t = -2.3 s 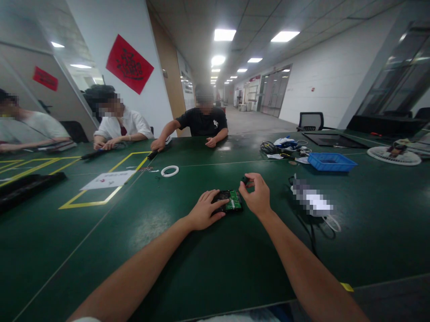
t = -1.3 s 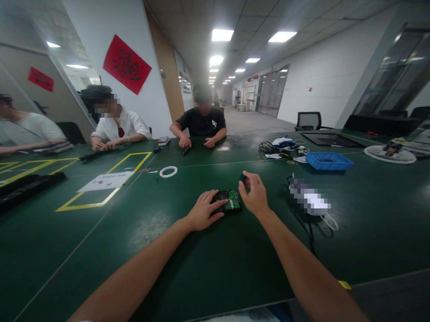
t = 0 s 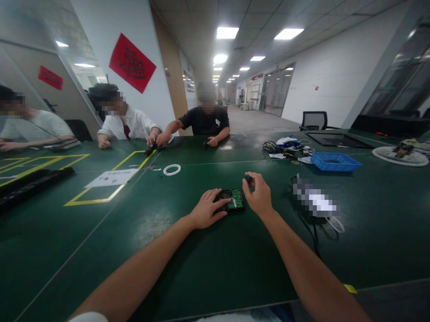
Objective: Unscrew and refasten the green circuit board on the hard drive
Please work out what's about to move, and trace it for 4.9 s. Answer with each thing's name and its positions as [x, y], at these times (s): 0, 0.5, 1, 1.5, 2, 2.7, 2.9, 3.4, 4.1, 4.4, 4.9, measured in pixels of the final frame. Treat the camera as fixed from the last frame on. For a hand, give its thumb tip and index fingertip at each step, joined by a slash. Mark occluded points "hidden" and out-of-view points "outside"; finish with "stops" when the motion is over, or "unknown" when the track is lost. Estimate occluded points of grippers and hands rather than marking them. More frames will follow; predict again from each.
small screwdriver with dark green handle: [248, 180] [247, 180] [248, 180] [249, 181] [249, 180] [248, 180] [249, 180] [247, 179] [247, 182] [250, 180] [257, 187]
right hand: [244, 181]/[247, 173] [245, 181]/[247, 172] [245, 182]/[247, 173] [246, 182]/[247, 174] [245, 182]/[248, 174] [245, 181]/[247, 172] [245, 181]/[250, 173] [244, 182]/[249, 172] [243, 184]/[248, 172] [246, 181]/[251, 170] [253, 183]/[255, 177]

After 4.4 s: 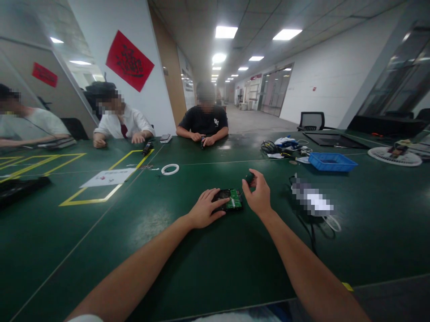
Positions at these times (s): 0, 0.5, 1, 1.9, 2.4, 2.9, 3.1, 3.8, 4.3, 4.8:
small screwdriver with dark green handle: [249, 179] [256, 187] [254, 188] [255, 188] [229, 199] [230, 198] [231, 199] [235, 194] [242, 199] [243, 200]
left hand: [223, 212]/[229, 199] [223, 213]/[228, 194] [178, 186]/[175, 180] [174, 186]/[178, 184] [215, 194]/[214, 189] [221, 191]/[219, 186] [222, 191]/[220, 186] [221, 190]/[223, 185] [225, 217]/[229, 197] [225, 215]/[229, 199]
right hand: [245, 181]/[250, 169] [252, 182]/[254, 176] [250, 188]/[252, 183] [252, 186]/[253, 182] [226, 196]/[223, 194] [225, 195]/[222, 194] [225, 195]/[222, 194] [231, 193]/[230, 194] [238, 202]/[238, 204] [240, 203]/[239, 204]

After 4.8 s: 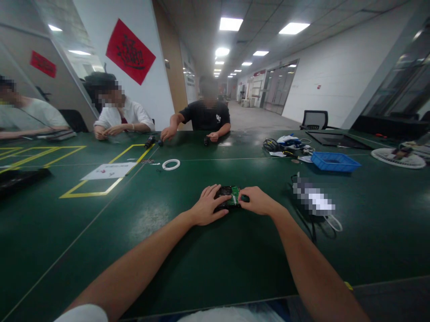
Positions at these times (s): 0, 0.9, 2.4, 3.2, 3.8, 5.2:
small screwdriver with dark green handle: [245, 198] [255, 179] [244, 179] [243, 178] [245, 177] [247, 178]
left hand: [226, 212]/[231, 197] [225, 205]/[221, 187] [224, 207]/[225, 191] stops
right hand: [241, 201]/[240, 202] [251, 176]/[253, 171] [243, 181]/[242, 167] [242, 181]/[244, 170] [242, 180]/[245, 171] [244, 180]/[247, 172]

